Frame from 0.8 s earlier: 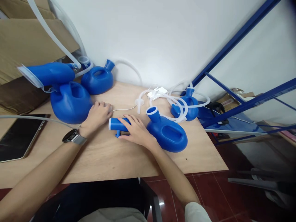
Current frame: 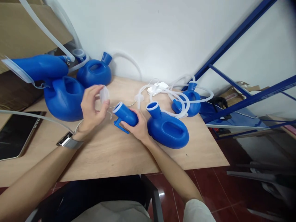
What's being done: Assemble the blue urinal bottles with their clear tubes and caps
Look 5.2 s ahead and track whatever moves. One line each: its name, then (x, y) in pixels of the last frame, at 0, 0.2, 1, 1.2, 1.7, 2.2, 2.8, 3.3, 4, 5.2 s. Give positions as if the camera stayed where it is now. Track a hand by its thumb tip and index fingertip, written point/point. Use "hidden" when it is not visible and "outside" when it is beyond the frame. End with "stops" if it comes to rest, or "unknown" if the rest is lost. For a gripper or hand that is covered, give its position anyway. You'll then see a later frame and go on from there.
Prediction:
blue urinal funnel with handle: (126, 115) (125, 119) (129, 123) (129, 124) (130, 120) (125, 110) (129, 113) (128, 112) (124, 113) (118, 111)
clear plastic cap: (104, 95) (115, 110) (119, 114) (119, 115) (119, 114) (112, 105) (117, 111) (115, 109) (108, 109) (104, 107)
left hand: (108, 100)/(104, 86) (117, 107)/(120, 103) (119, 116)/(129, 112) (121, 117)/(130, 113) (123, 125)/(130, 109) (121, 112)/(121, 99) (126, 118)/(126, 106) (122, 118)/(123, 105) (119, 105)/(118, 103) (114, 103)/(110, 105)
right hand: (122, 122)/(129, 109) (120, 125)/(127, 112) (124, 128)/(128, 115) (125, 127)/(127, 115) (128, 120)/(129, 110) (129, 119)/(128, 114) (127, 122)/(131, 118) (124, 123)/(130, 119) (123, 121)/(135, 105) (133, 110)/(133, 110)

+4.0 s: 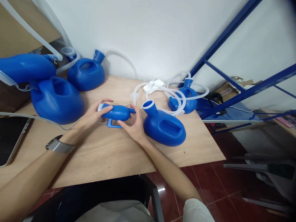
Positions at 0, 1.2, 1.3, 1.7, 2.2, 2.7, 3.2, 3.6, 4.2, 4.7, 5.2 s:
blue urinal funnel with handle: (117, 113) (112, 111) (113, 111) (127, 111) stops
clear plastic cap: (101, 110) (98, 108) (99, 108) hidden hidden hidden hidden (116, 111) stops
clear corrugated tube with lid: (168, 94) (162, 92) (162, 92) (154, 91) (159, 90) (160, 94) (161, 95) (160, 95) stops
left hand: (113, 106)/(112, 103) (108, 104)/(104, 105) (109, 104)/(104, 106) (111, 103)/(108, 90) (124, 109)/(127, 95) (144, 103)/(143, 90) (150, 110)/(151, 99) (152, 113)/(152, 99) (149, 112)/(152, 99) (151, 116)/(143, 102) (150, 115)/(144, 106)
right hand: (118, 122)/(129, 105) (128, 110)/(128, 110) (128, 111)/(128, 110) (131, 122)/(126, 114) (137, 126)/(131, 115) (164, 115)/(164, 112) (162, 114)/(162, 114) (161, 115)/(162, 114) (160, 116)/(162, 114) (162, 115)/(162, 115) (163, 115)/(162, 115)

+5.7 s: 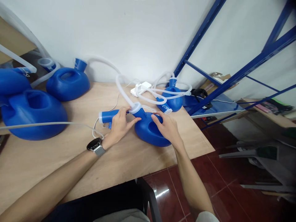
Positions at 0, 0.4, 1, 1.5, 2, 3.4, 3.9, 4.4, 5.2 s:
blue urinal funnel with handle: (109, 117) (109, 117) (109, 117) (109, 117) (109, 117) (115, 117) (111, 117) (111, 117) (80, 103)
clear plastic cap: (100, 118) (100, 118) (100, 118) (100, 118) (100, 118) hidden hidden hidden (72, 115)
clear corrugated tube with lid: (142, 96) (141, 96) (142, 96) (142, 99) (142, 99) (141, 96) (148, 96) (148, 75) (136, 93)
left hand: (140, 118)/(131, 108) (144, 115)/(139, 100) (144, 116)/(138, 102) (142, 110)/(137, 104) (143, 109)/(136, 103) (120, 120)/(115, 103) (111, 121)/(108, 110) (111, 121)/(108, 110) (82, 106)/(73, 104)
right hand: (152, 115)/(152, 114) (148, 119)/(151, 116) (153, 109)/(152, 117) (142, 114)/(155, 122) (143, 115)/(155, 121) (157, 109)/(159, 112) (180, 89)/(187, 85) (207, 43)/(209, 37) (101, 109)/(105, 106)

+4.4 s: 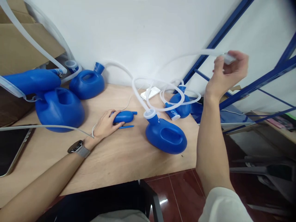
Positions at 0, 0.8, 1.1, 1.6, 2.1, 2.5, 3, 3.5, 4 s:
blue urinal funnel with handle: (124, 118) (99, 102) (105, 104) (115, 118) (114, 121) (114, 121) (115, 115) (113, 114) (110, 111)
clear plastic cap: hidden (92, 113) (94, 117) (102, 125) (100, 130) (99, 131) (99, 123) (97, 122) (92, 117)
clear corrugated tube with lid: (162, 81) (149, 98) (154, 95) (155, 91) (156, 94) (153, 94) (158, 90) (152, 90) (154, 90)
left hand: (123, 121)/(120, 111) (100, 105)/(91, 103) (107, 111)/(96, 103) (113, 124)/(108, 113) (111, 129)/(109, 116) (109, 130)/(109, 119) (112, 124)/(102, 110) (111, 122)/(101, 111) (106, 118)/(87, 106)
right hand: (223, 59)/(225, 53) (118, 109)/(120, 107) (132, 100)/(133, 101) (135, 98)/(138, 102) (134, 102)/(134, 107) (128, 102)/(131, 107) (136, 99)/(129, 83) (134, 101)/(137, 89) (127, 92)/(122, 88)

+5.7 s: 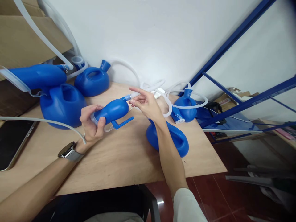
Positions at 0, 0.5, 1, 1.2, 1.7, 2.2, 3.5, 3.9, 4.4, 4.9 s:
blue urinal bottle: (170, 137) (170, 137) (170, 137) (170, 137) (170, 137) (170, 137) (168, 148) (172, 156) (171, 151) (174, 147)
blue urinal funnel with handle: (113, 112) (114, 112) (115, 111) (115, 110) (115, 111) (115, 114) (122, 118) (141, 132) (132, 131) (134, 120)
clear plastic cap: (95, 119) (96, 120) (97, 117) (97, 116) (99, 119) (97, 120) (98, 122) (122, 132) (113, 131) (121, 118)
clear corrugated tube with lid: (161, 93) (161, 93) (160, 91) (161, 90) (161, 90) (162, 92) (167, 105) (173, 114) (153, 113) (163, 110)
left hand: (105, 118)/(94, 108) (106, 120)/(98, 112) unknown
right hand: (130, 101)/(128, 86) (130, 104)/(132, 79) (131, 101)/(132, 81) (132, 101)/(129, 84) (129, 99)/(129, 95) (127, 103)/(126, 97) (176, 144)/(176, 136) (177, 150)/(193, 133) (169, 142)/(165, 117) (175, 138)/(170, 119)

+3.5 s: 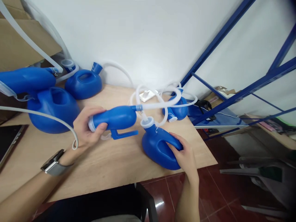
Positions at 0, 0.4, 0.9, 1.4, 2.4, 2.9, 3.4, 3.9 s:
blue urinal bottle: (162, 146) (165, 153) (164, 148) (167, 144) (188, 132) (186, 134) stops
blue urinal funnel with handle: (116, 119) (135, 131) (126, 131) (129, 121) (162, 117) (154, 123) stops
clear plastic cap: (92, 124) (116, 133) (107, 133) (115, 119) (150, 117) (142, 124) stops
clear corrugated tube with lid: (157, 104) (163, 112) (146, 113) (155, 110) (179, 110) (178, 116) stops
blue urinal bottle with attached funnel and tube: (52, 106) (52, 106) (52, 106) (52, 106) (52, 106) (52, 106) (52, 106) (71, 108)
left hand: (107, 122)/(104, 110) (131, 136)/(128, 124) (124, 138)/(117, 122) (111, 123)/(110, 115) (118, 131)/(118, 123) (117, 133)/(120, 127) (62, 140)/(73, 137) (84, 105)/(69, 95)
right hand: (168, 141)/(169, 133) (170, 147)/(184, 129) (163, 140)/(157, 116) (168, 135)/(162, 118) (191, 125)/(191, 110) (186, 123)/(187, 108) (138, 141)/(132, 139) (115, 136)/(113, 126)

